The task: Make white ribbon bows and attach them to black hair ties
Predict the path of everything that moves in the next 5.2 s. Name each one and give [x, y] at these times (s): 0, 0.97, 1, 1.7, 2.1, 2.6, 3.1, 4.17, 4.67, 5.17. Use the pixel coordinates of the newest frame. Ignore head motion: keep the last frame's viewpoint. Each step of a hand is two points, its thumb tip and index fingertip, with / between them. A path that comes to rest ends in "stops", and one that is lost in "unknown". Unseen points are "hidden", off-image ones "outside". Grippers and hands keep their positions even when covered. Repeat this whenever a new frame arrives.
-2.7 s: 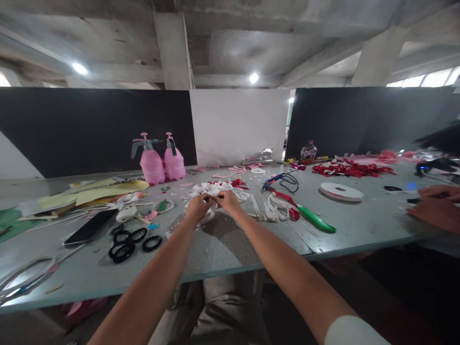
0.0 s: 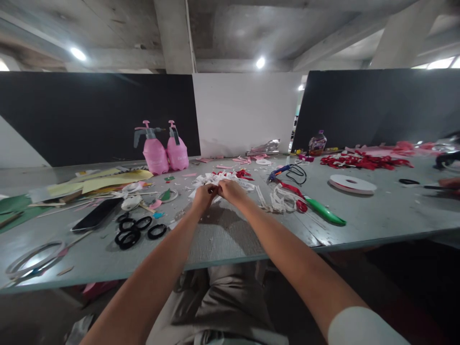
left hand: [217, 191]/[219, 190] [217, 189]/[218, 190] [217, 189]/[218, 190] [217, 190]/[218, 191] [217, 189]/[218, 190] [216, 188]/[218, 188] [215, 188]/[217, 188] [213, 193]/[214, 194] [210, 197]/[213, 196] unknown

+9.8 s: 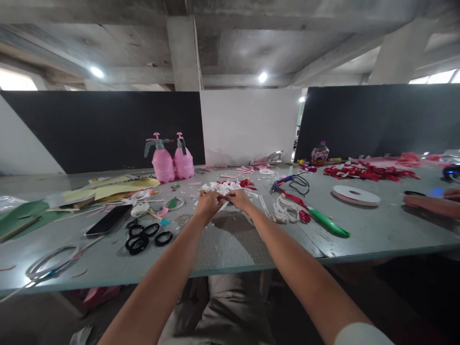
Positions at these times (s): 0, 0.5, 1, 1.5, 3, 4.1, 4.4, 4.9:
white ribbon bow with black hair tie: [223, 201] [224, 202] [219, 193] [223, 196] hidden hidden hidden hidden
white printed ribbon: hidden hidden hidden hidden [242, 195] [246, 209] [245, 216] [246, 224]
left hand: [222, 200]/[223, 199] [221, 200]/[223, 201] [206, 189]/[206, 193] [223, 195]/[221, 198] [233, 195]/[222, 205] [241, 206]/[240, 202] [237, 209]/[235, 202] [238, 213]/[240, 221]
right hand: [223, 198]/[224, 201] [223, 199]/[225, 203] [228, 193]/[228, 196] [225, 192]/[227, 194] [252, 188]/[260, 198] [257, 209]/[255, 206] [257, 213]/[256, 217] [257, 212]/[255, 217]

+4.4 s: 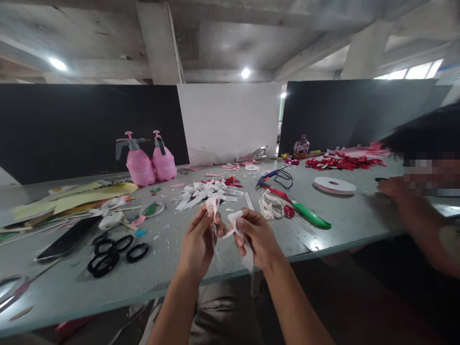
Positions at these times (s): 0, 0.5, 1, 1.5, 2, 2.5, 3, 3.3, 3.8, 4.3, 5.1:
white printed ribbon: [224, 222] [226, 231] [220, 226] [217, 232] [220, 245] [229, 227] [220, 221] [224, 224] [228, 227] [224, 227] [216, 227]
left hand: [216, 215]/[214, 207] [216, 220]/[219, 229] [223, 234]/[223, 229] [222, 237]/[220, 231] [222, 228]/[218, 221] [224, 228]/[222, 233] [215, 221]/[211, 229] [217, 222]/[221, 225] [219, 222]/[217, 236] [229, 225]/[223, 226] [215, 222]/[210, 221]
right hand: [237, 219]/[237, 222] [237, 217]/[235, 223] [225, 220]/[225, 225] [222, 229]/[218, 237] [227, 239]/[223, 250] [239, 220]/[231, 224] [233, 234]/[228, 222] [228, 231]/[229, 233] [231, 223]/[233, 233] [234, 232]/[234, 222] [228, 227]/[231, 223]

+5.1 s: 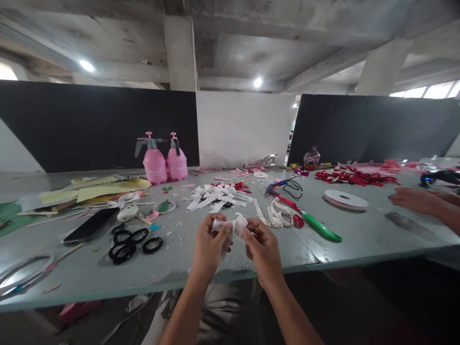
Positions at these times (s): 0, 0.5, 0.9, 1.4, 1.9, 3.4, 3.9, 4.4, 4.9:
white printed ribbon: [231, 226] [228, 228] [227, 234] [231, 242] [235, 237] [242, 231] [243, 233] [250, 235] [248, 237]
left hand: [232, 221]/[225, 220] [228, 222]/[223, 222] [227, 225]/[227, 225] [237, 235]/[235, 239] [220, 241]/[216, 230] [231, 235]/[227, 238] [235, 235]/[234, 232] [244, 244]/[247, 230] [248, 246]/[246, 224]
right hand: [243, 228]/[244, 224] [241, 236]/[231, 226] [234, 256]/[226, 228] [246, 247]/[226, 233] [244, 233]/[240, 217] [247, 239]/[245, 223] [249, 244]/[246, 226] [254, 246]/[247, 229] [252, 250]/[246, 231]

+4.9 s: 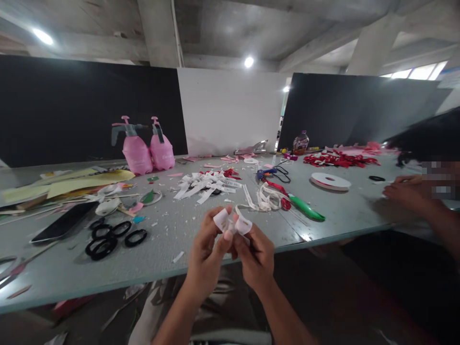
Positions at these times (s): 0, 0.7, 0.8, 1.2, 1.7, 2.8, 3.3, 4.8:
white printed ribbon: [231, 225] [220, 222] [222, 223] [225, 228] [218, 222] [214, 221] [215, 227] [215, 227]
left hand: [231, 235]/[229, 212] [208, 232]/[209, 212] [207, 232]/[210, 212] [226, 241]/[220, 213] [208, 230]/[202, 203] [210, 232]/[199, 200] [210, 237]/[203, 205] [214, 233]/[204, 213]
right hand: [236, 238]/[230, 219] [237, 226]/[228, 207] [241, 226]/[231, 205] [234, 236]/[229, 211] [232, 231]/[227, 206] [226, 229]/[223, 205] [231, 236]/[225, 212] [223, 239]/[218, 213]

